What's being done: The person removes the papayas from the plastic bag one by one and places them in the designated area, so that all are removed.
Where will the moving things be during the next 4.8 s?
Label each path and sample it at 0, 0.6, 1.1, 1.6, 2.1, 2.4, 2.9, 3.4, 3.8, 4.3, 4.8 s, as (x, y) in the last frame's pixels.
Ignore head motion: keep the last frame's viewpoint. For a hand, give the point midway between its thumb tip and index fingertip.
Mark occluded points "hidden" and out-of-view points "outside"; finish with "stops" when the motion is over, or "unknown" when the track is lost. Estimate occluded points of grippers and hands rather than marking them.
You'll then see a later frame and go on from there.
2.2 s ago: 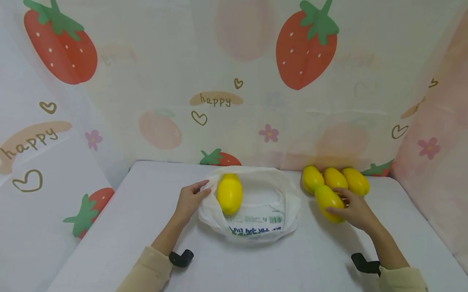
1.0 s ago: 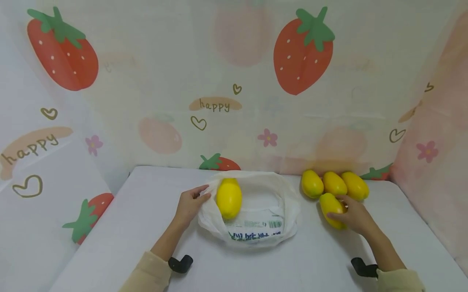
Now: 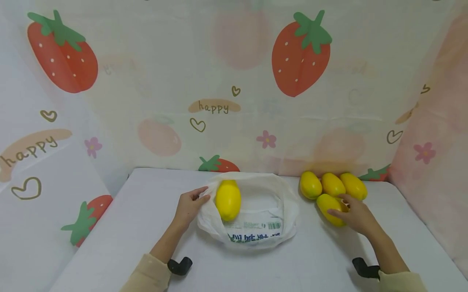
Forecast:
right hand: (323, 200) (324, 195) (317, 190) (303, 187) (285, 186) (274, 187) (259, 194) (248, 196) (240, 192) (233, 187) (231, 186)

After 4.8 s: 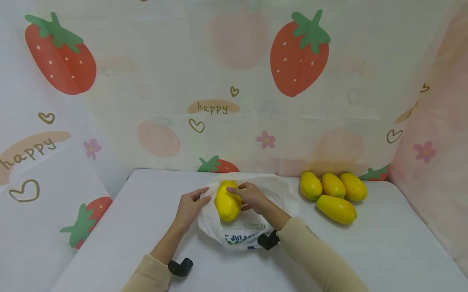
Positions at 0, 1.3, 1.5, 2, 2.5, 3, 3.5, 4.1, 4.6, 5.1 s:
large yellow papaya: (228, 201) (235, 204) (236, 204) (240, 205) (244, 201) (250, 200) (253, 200) (261, 196) (268, 190) (273, 184)
right hand: (231, 187) (232, 192) (233, 193) (234, 193) (238, 189) (243, 189) (245, 189) (253, 185) (260, 180) (264, 176)

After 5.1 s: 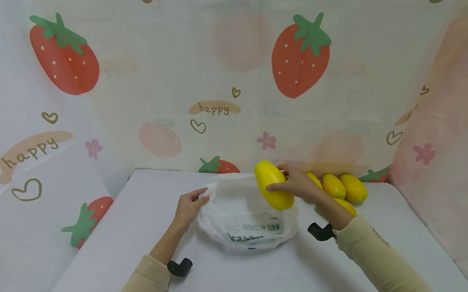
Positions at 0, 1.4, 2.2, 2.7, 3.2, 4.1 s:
large yellow papaya: (274, 185) (304, 174) (331, 178) (347, 183) (356, 189) (371, 201)
right hand: (265, 177) (294, 164) (320, 167) (336, 172) (343, 179) (356, 190)

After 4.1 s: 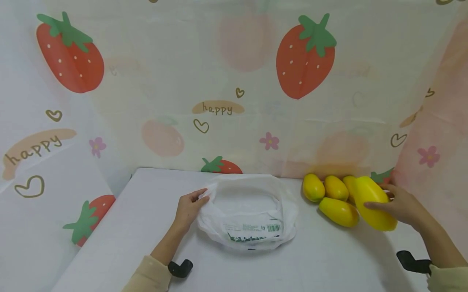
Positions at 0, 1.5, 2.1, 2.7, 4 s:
large yellow papaya: (374, 204) (378, 223) (376, 222) (374, 221) (374, 219)
right hand: (359, 192) (361, 209) (356, 209) (356, 208) (363, 203)

